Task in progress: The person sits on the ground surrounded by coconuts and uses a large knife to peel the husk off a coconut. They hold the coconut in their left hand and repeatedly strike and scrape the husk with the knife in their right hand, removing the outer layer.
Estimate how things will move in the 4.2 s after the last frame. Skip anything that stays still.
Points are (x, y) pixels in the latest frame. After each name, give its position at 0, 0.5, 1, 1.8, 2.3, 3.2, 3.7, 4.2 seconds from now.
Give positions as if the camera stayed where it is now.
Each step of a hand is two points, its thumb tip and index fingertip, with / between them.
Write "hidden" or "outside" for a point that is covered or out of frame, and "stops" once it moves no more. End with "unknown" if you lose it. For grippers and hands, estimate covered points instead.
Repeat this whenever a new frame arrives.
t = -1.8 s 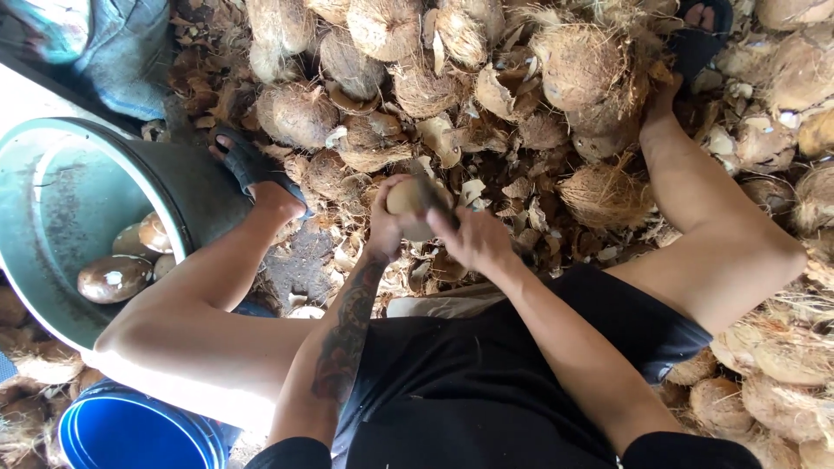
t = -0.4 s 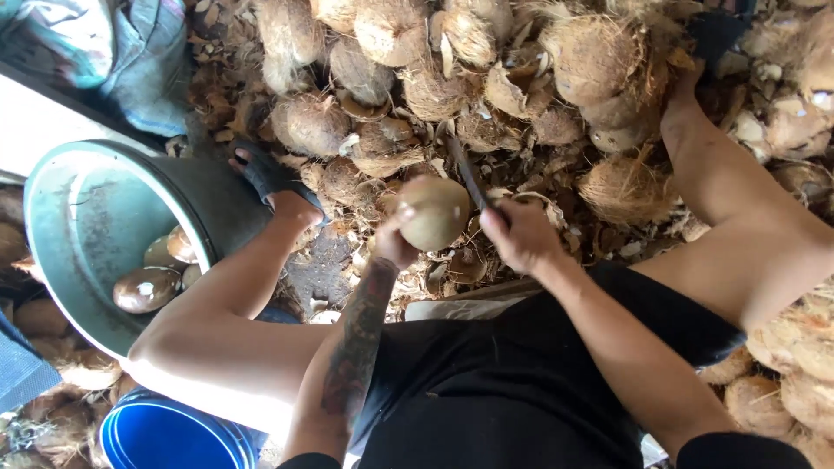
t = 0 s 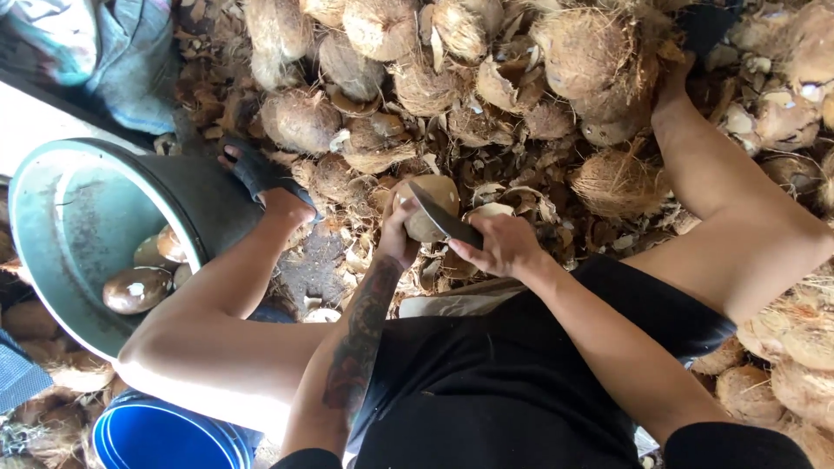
smooth tan coconut: (426, 207) (424, 222) (427, 214) (435, 232) (431, 216) (437, 228) stops
left hand: (420, 204)/(411, 183) (390, 215)/(424, 177) (401, 199)/(431, 198) (417, 236)/(440, 188) (425, 214)/(424, 197) (430, 223)/(430, 203) (436, 232)/(434, 197) (434, 233)/(436, 201)
right hand: (452, 243)/(472, 244) (485, 205)/(496, 219) (453, 257)/(475, 240) (546, 160)/(549, 200) (452, 250)/(474, 239) (462, 250)/(477, 244) (465, 251)/(483, 246) (471, 233)/(485, 229)

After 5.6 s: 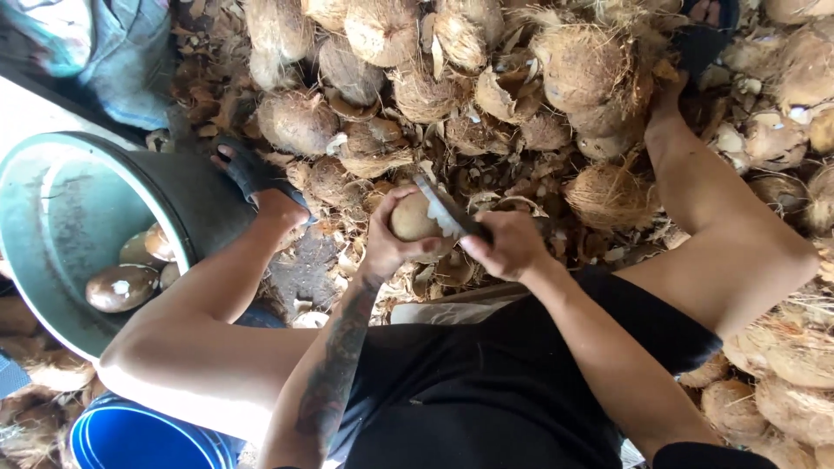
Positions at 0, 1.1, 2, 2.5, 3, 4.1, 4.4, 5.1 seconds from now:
large dark-bladed knife: (451, 210) (456, 204) (445, 222) (447, 186) (446, 227) (448, 225) (449, 205) (435, 229)
left hand: (440, 248)/(420, 192) (456, 241)/(433, 196) (432, 223)/(416, 189) (427, 240)/(418, 193) (417, 214)/(415, 197) (423, 226)/(423, 186) (427, 230)/(426, 188) (423, 222)/(414, 194)
right hand: (467, 241)/(481, 244) (460, 232)/(475, 245) (452, 248)/(472, 244) (462, 212)/(470, 227) (449, 249)/(467, 249) (451, 252)/(470, 249) (451, 230)/(471, 245) (434, 253)/(457, 254)

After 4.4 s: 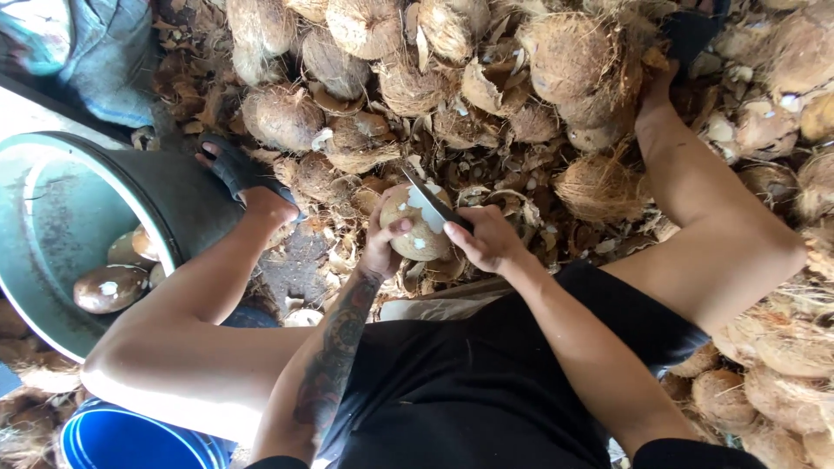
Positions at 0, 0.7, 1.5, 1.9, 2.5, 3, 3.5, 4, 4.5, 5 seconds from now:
large dark-bladed knife: (435, 202) (422, 226) (441, 209) (428, 214) (429, 227) (427, 213) (433, 226) (427, 212) (429, 219) (431, 226)
left hand: (413, 228)/(412, 185) (408, 220)/(400, 192) (410, 220)/(409, 195) (407, 218)/(403, 196) (404, 216)/(402, 192) (409, 218)/(400, 190) (406, 217)/(405, 196) (405, 210)/(396, 189) (401, 219)/(421, 191) (419, 221)/(408, 189)
right hand: (437, 227)/(459, 242) (421, 251)/(445, 252) (447, 228)/(468, 250) (428, 236)/(453, 246) (435, 253)/(450, 260) (426, 229)/(452, 243) (437, 239)/(459, 254) (430, 237)/(457, 242) (483, 189)/(494, 226) (436, 250)/(461, 246)

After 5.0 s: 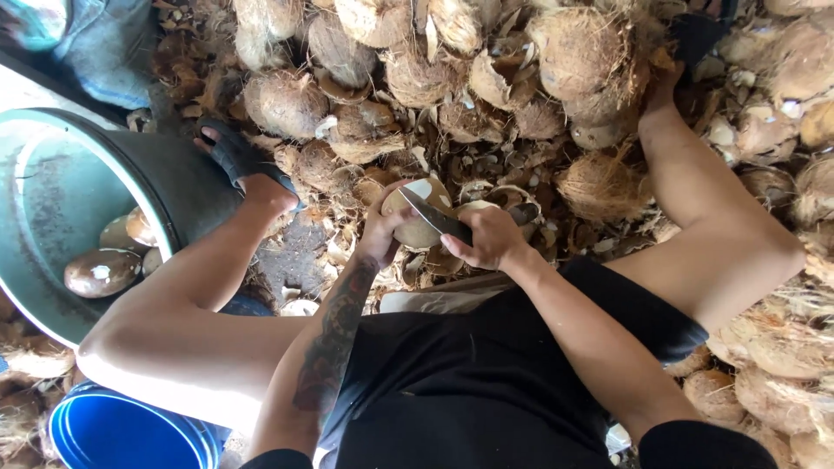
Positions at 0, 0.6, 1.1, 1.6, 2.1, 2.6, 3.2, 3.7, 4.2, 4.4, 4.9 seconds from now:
smooth tan coconut: (416, 212) (416, 210) (415, 209) (413, 217) (423, 224) (419, 239) (422, 218) (410, 214) (418, 223) (420, 217) (402, 217)
large dark-bladed knife: (435, 218) (455, 189) (432, 209) (456, 180) (434, 230) (434, 222) (435, 213) (432, 216) (429, 219) (438, 211) (436, 212)
left hand: (424, 211)/(413, 179) (407, 207)/(404, 188) (408, 200)/(406, 185) (408, 215)/(413, 189) (431, 238)/(425, 192) (426, 252)/(423, 199) (448, 232)/(424, 185) (407, 229)/(400, 169) (425, 225)/(417, 187) (434, 224)/(418, 183) (390, 208)/(396, 180)
right hand: (440, 242)/(464, 238) (465, 210)/(480, 235) (439, 234)/(460, 236) (469, 209)/(479, 236) (441, 257)/(472, 247) (481, 163)/(486, 195) (437, 232)/(467, 237) (498, 192)/(511, 189) (432, 239)/(464, 252) (437, 228)/(466, 244) (509, 186)/(510, 209)

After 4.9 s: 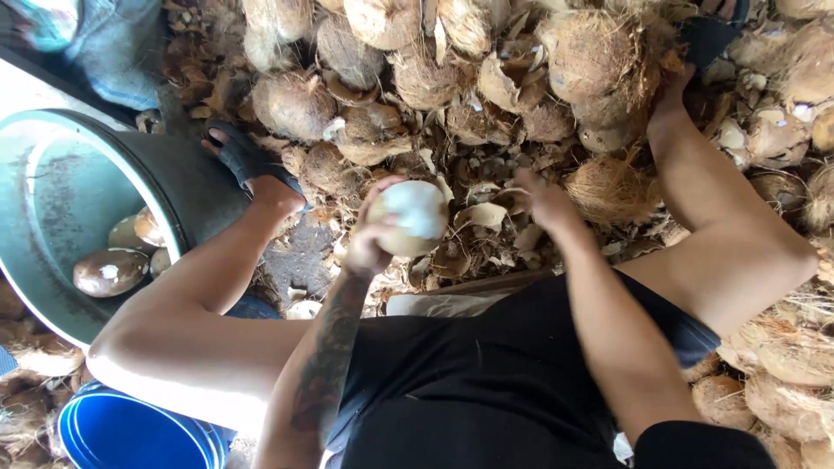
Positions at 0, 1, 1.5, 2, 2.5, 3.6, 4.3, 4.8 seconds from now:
smooth tan coconut: (408, 218) (422, 212) (411, 222) (424, 218) (421, 227) (427, 220) stops
large dark-bladed knife: (442, 213) (437, 216) (438, 219) (440, 222) hidden (443, 223) (438, 221) (463, 208)
left hand: (396, 209)/(402, 180) (419, 210)/(415, 181) (394, 209)/(404, 179) (424, 212)/(419, 184) (399, 235)/(426, 181) (421, 216)/(426, 190) (405, 205)/(423, 185) (399, 205)/(426, 187)
right hand: (515, 188)/(515, 210) (439, 241)/(462, 236) (512, 183)/(514, 205) (441, 243)/(465, 237) (506, 175)/(514, 216) (449, 246)/(471, 243) (454, 244)/(475, 244) (468, 217)/(481, 222)

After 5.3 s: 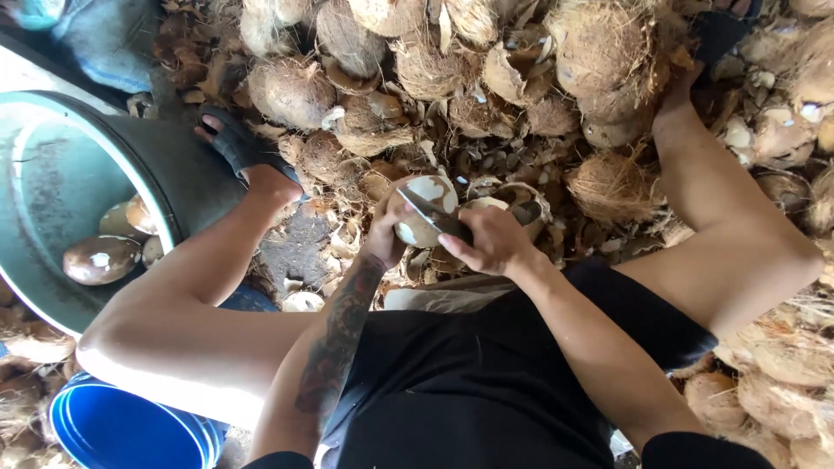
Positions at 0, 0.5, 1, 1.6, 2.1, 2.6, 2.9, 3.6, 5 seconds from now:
smooth tan coconut: (424, 211) (424, 220) (430, 210) (408, 222) (425, 223) (426, 229) (419, 225) (427, 223) (411, 205)
large dark-bladed knife: (435, 216) (439, 217) (443, 218) (441, 219) (439, 219) (453, 222) (454, 218) (457, 209) (452, 194)
left hand: (413, 206)/(418, 177) (402, 221)/(424, 176) (423, 210)/(426, 173) (389, 209)/(407, 178) (418, 216)/(425, 186) (407, 220)/(433, 186) (402, 234)/(423, 173) (435, 241)/(430, 187) (392, 196)/(397, 166)
right hand: (441, 243)/(465, 240) (518, 179)/(527, 211) (448, 247)/(473, 238) (503, 187)/(511, 211) (442, 242)/(467, 245) (467, 241)/(486, 230) (506, 186)/(525, 223) (465, 225)/(487, 237) (459, 215)/(479, 236)

